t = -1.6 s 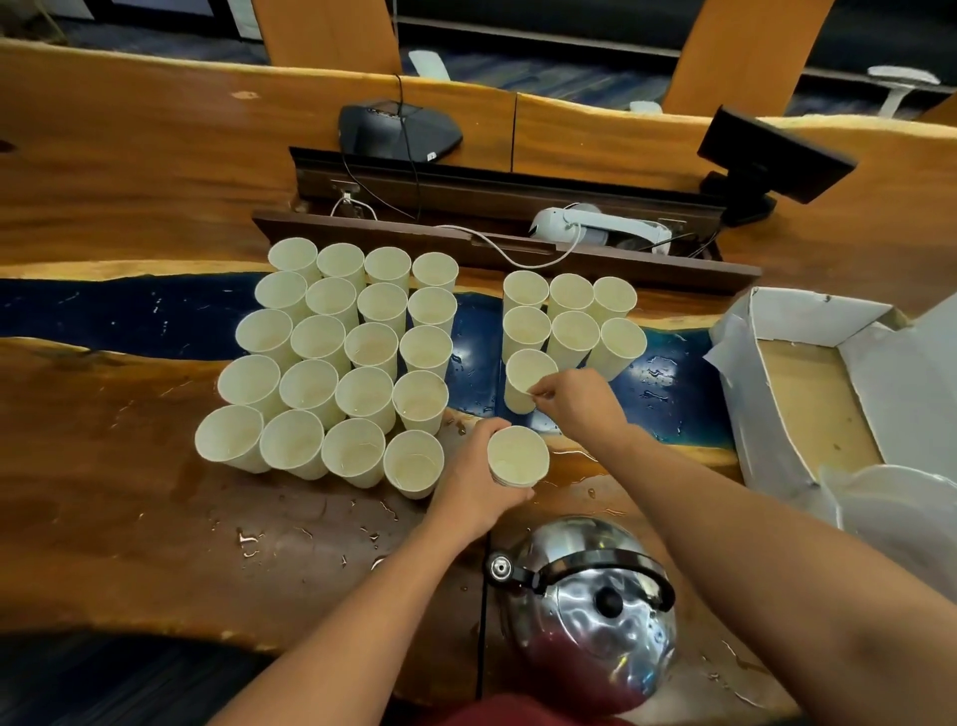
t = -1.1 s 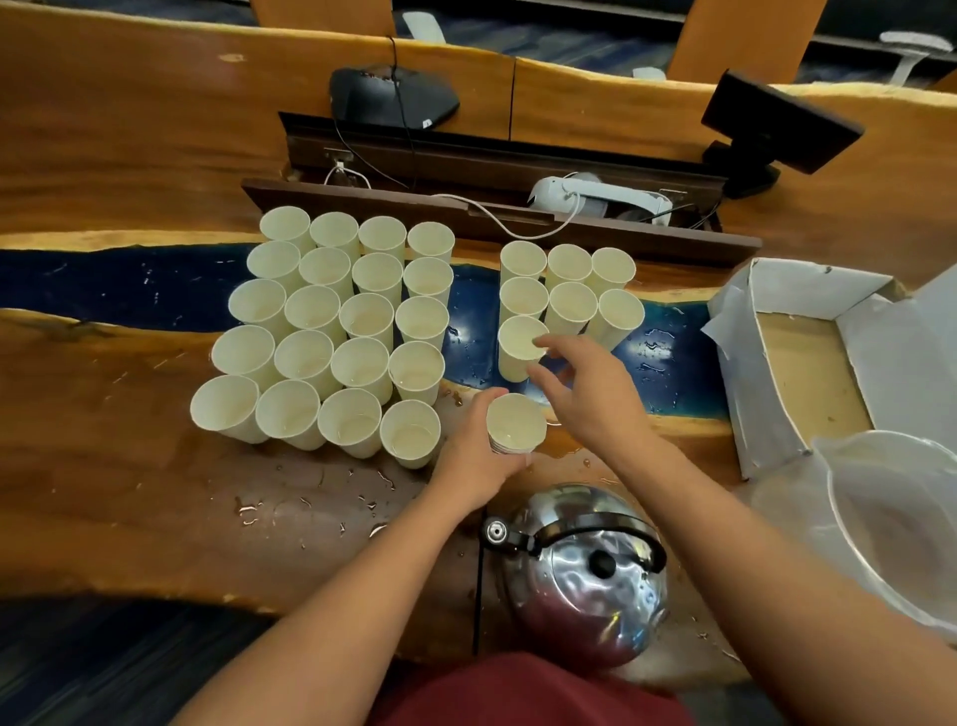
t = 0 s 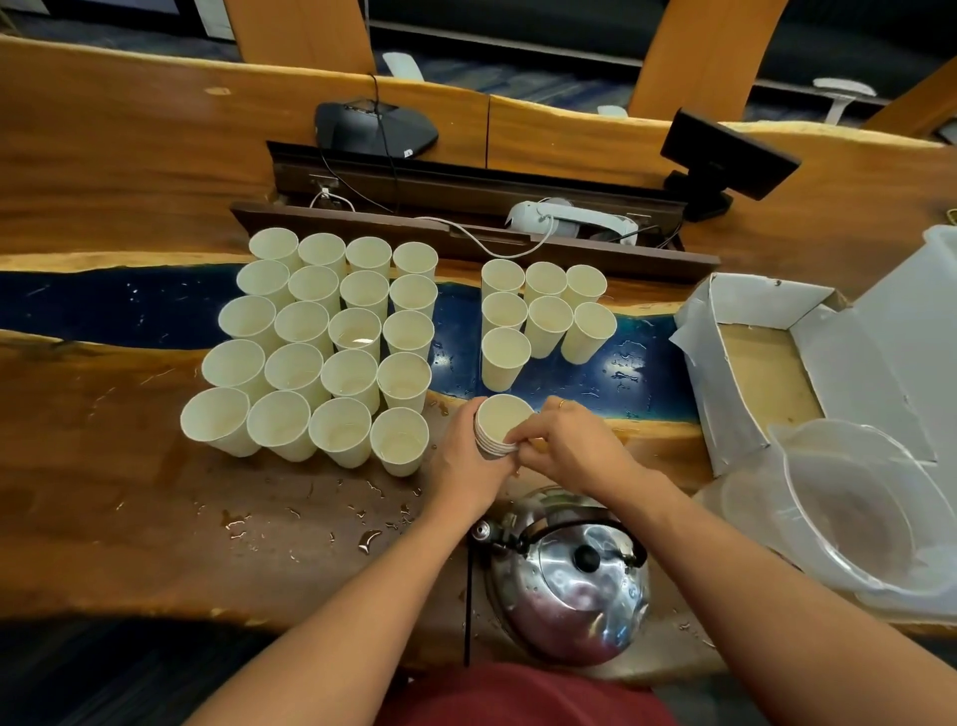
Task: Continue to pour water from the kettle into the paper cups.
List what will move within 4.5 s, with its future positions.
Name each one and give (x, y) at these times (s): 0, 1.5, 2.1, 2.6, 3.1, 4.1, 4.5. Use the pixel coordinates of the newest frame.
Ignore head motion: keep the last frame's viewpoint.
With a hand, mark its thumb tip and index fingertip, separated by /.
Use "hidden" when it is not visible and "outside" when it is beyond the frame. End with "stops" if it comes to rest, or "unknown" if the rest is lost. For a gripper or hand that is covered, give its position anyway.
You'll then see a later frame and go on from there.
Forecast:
stack of white paper cups: (501, 428) (498, 426) (511, 412) (523, 413) (528, 437) (507, 426) (515, 424)
white paper cup: hidden hidden hidden hidden (580, 357) (605, 370) (610, 362)
left hand: (528, 453)/(496, 402) (520, 451)/(490, 399) (556, 400)/(514, 378) (562, 403)/(528, 380) (572, 439)/(534, 397) (530, 454)/(500, 396) (531, 451)/(506, 387)
right hand: (516, 449)/(499, 436) (547, 382)/(557, 341) (544, 386)/(531, 400) (559, 381)/(542, 391) (622, 336)/(607, 343) (601, 387)/(599, 377) (600, 376)/(608, 348)

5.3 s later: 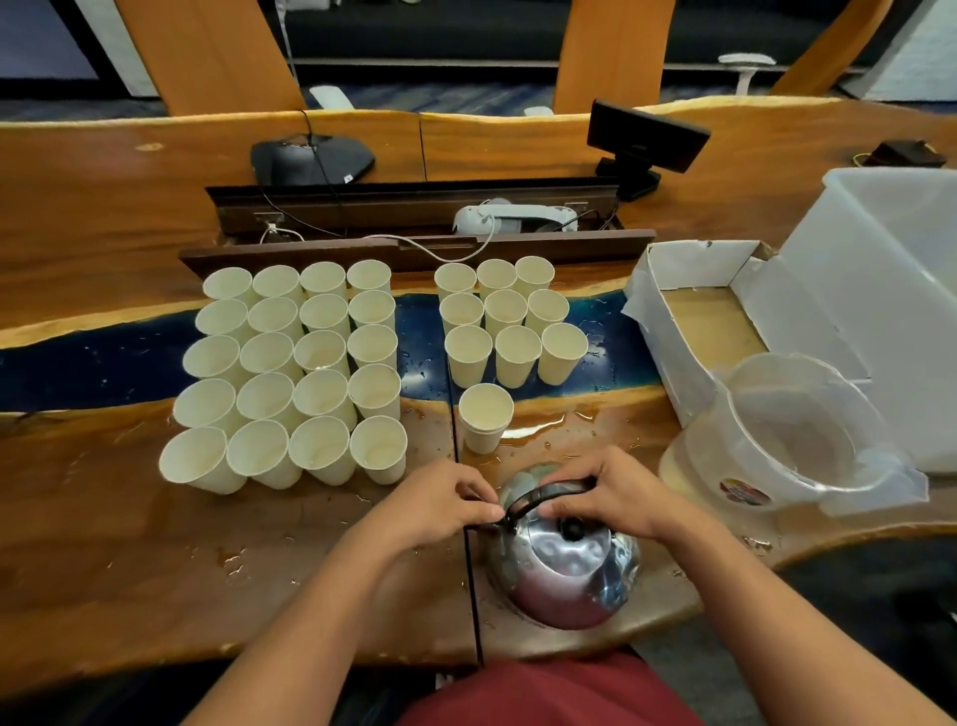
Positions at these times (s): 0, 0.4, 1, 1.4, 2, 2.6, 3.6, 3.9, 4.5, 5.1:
steel kettle with black handle: (562, 548) (571, 523) (601, 373) (585, 341) (576, 338) (587, 331) (582, 332) (590, 324) (638, 335) (644, 337)
left hand: (505, 513)/(501, 507) (513, 479)/(501, 474) (525, 307)/(533, 294) (513, 279)/(514, 268) (492, 284)/(498, 276) (496, 287)/(501, 278) (498, 276)/(506, 269) (513, 255)/(518, 250) (556, 283)/(560, 275) (557, 291)/(562, 282)
right hand: (536, 510)/(525, 489) (542, 472)/(531, 443) (578, 285)/(569, 267) (545, 255)/(543, 246) (515, 253)/(518, 253) (514, 252)/(516, 248) (521, 244)/(525, 245) (544, 225)/(543, 223) (580, 252)/(579, 249) (576, 262)/(579, 256)

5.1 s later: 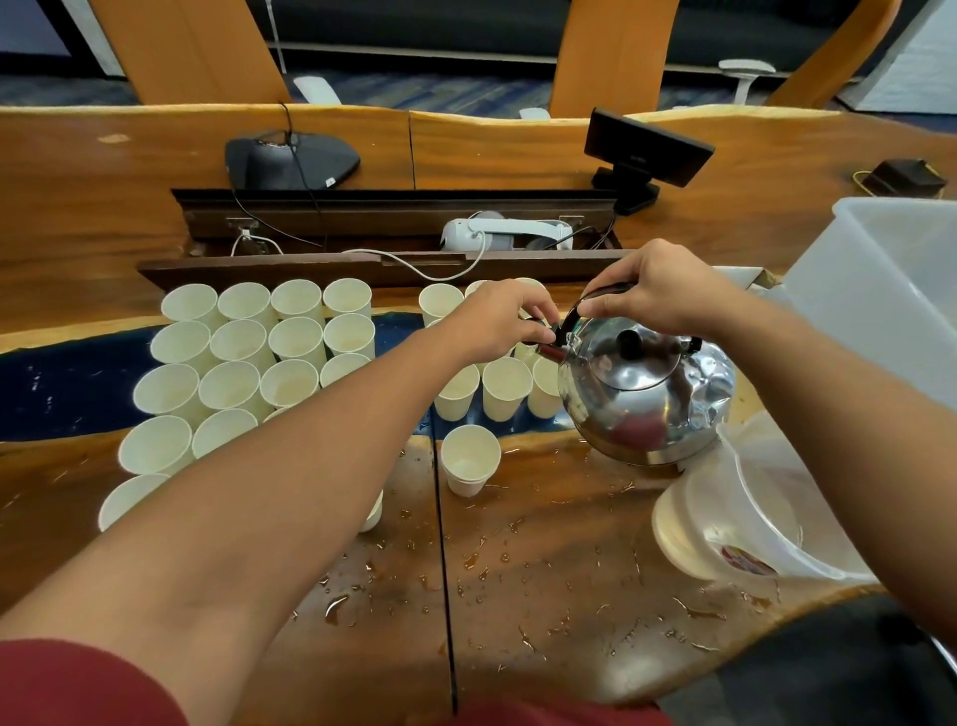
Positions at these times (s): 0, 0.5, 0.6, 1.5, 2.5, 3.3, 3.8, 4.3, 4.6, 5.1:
steel kettle with black handle: (644, 385) (644, 386) (643, 386) (663, 371) (695, 373) (695, 375) (682, 352) (669, 435) (632, 576) (588, 621)
left hand: (551, 333)/(557, 323) (549, 334)/(558, 323) (548, 335)/(557, 323) (584, 316)/(587, 308) (605, 338)/(607, 328) (607, 337)/(609, 329) (606, 305)/(607, 295) (593, 377)/(587, 352) (557, 542)/(552, 519) (491, 597)/(508, 585)
right hand: (574, 308)/(577, 298) (575, 308)/(575, 300) (573, 308)/(573, 302) (615, 290)/(613, 284) (631, 308)/(629, 302) (634, 308)/(631, 303) (643, 279)/(640, 268) (646, 324)/(631, 302) (608, 488)/(584, 463) (555, 578)/(539, 557)

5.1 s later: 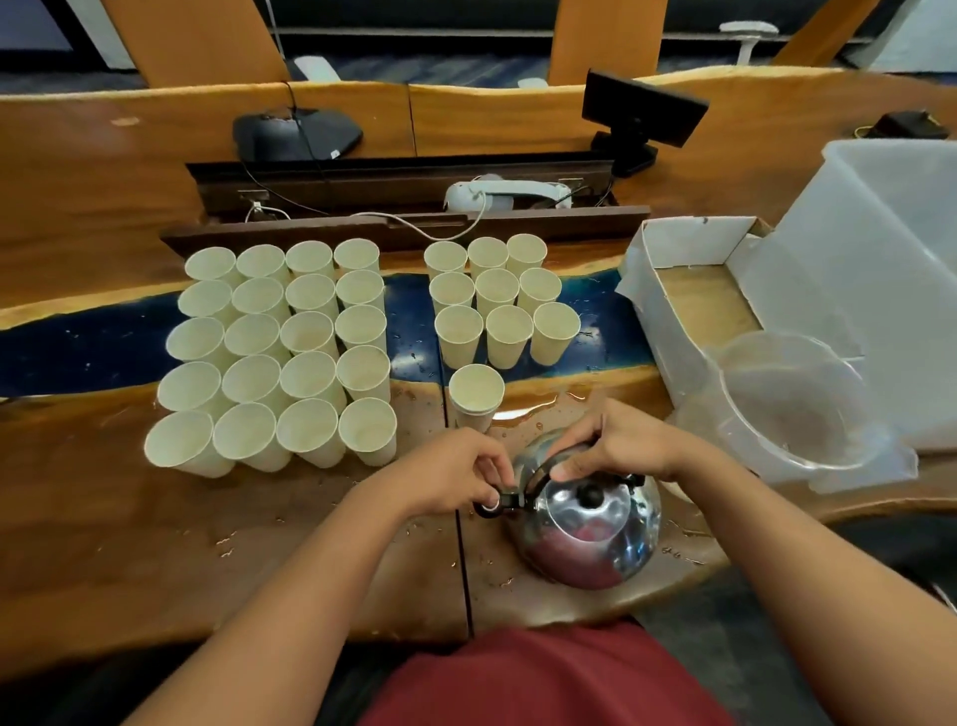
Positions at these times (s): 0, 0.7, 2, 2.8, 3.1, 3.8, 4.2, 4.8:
stack of white paper cups: (476, 398) (476, 398) (471, 404) (461, 449) (459, 450) (466, 421) (489, 408) (489, 398)
white paper cup: hidden hidden hidden (493, 367) (475, 383) (464, 366) stops
left hand: (497, 503)/(512, 490) (490, 491)/(471, 501) (501, 406)/(457, 359) (487, 464)/(443, 411) (484, 470)/(447, 418) (500, 430)/(464, 398) (526, 421)/(489, 382) (519, 420)/(490, 379)
right hand: (553, 477)/(539, 460) (535, 454)/(536, 461) (500, 377)/(484, 376) (507, 377)/(503, 375) (482, 399)/(475, 398) (485, 402)/(473, 408) (517, 388)/(505, 395) (514, 366)/(503, 373)

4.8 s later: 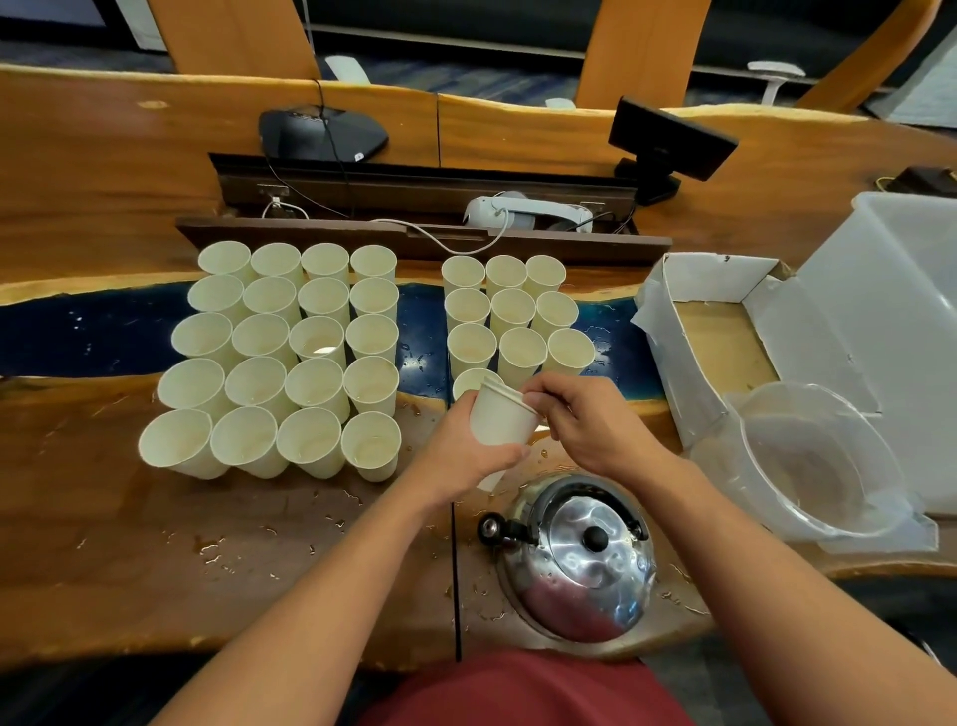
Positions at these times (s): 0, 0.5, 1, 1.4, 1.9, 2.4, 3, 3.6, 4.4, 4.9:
stack of white paper cups: (499, 424) (489, 452) (471, 444) (474, 440) (518, 404) (602, 389) (576, 396) (580, 395) (584, 402) (584, 402)
white paper cup: hidden (568, 345) (529, 408) (526, 401) stops
left hand: (531, 453)/(502, 405) (516, 471)/(493, 423) (499, 469)/(467, 417) (502, 465)/(469, 416) (548, 441)/(509, 391) (481, 443)/(460, 391) (480, 444)/(454, 394) (489, 451)/(484, 410) (522, 519)/(514, 508) (517, 518)/(516, 508)
right hand: (531, 397)/(518, 402) (598, 337)/(591, 333) (532, 423)/(533, 423) (526, 419)/(527, 391) (539, 416)/(532, 399) (601, 398)/(600, 390) (571, 409)/(570, 405) (570, 420)/(572, 416) (572, 482)/(589, 478) (579, 496)/(572, 481)

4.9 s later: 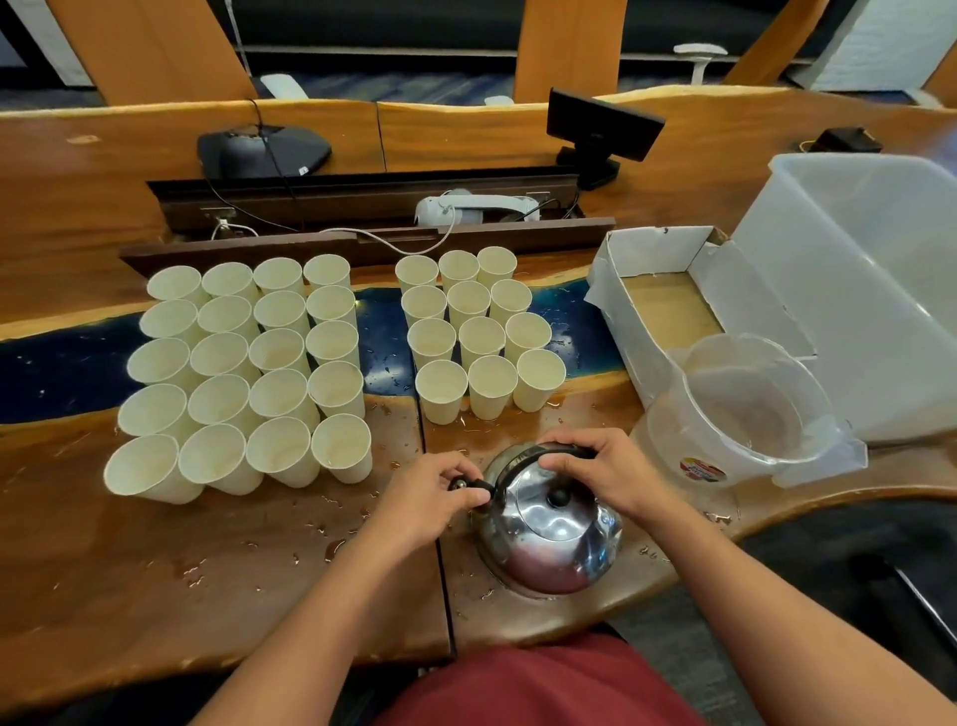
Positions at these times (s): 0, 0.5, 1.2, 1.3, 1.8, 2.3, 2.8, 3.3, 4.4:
steel kettle with black handle: (549, 519) (538, 476) (560, 384) (561, 379) (565, 366) (572, 364) (567, 354) (605, 295) (631, 293)
left hand: (487, 494)/(485, 484) (477, 454)/(475, 430) (465, 330)/(472, 314) (465, 328)/(473, 314) (459, 328)/(469, 314) (464, 326)/(474, 312) (479, 308)/(485, 298) (527, 278)/(527, 267) (544, 304)/(541, 294)
right hand: (543, 464)/(535, 451) (530, 416)/(524, 393) (513, 280)/(511, 276) (509, 277)/(509, 274) (495, 271)/(497, 265) (499, 271)/(502, 267) (524, 257)/(522, 250) (570, 217)/(556, 212) (569, 242)/(556, 239)

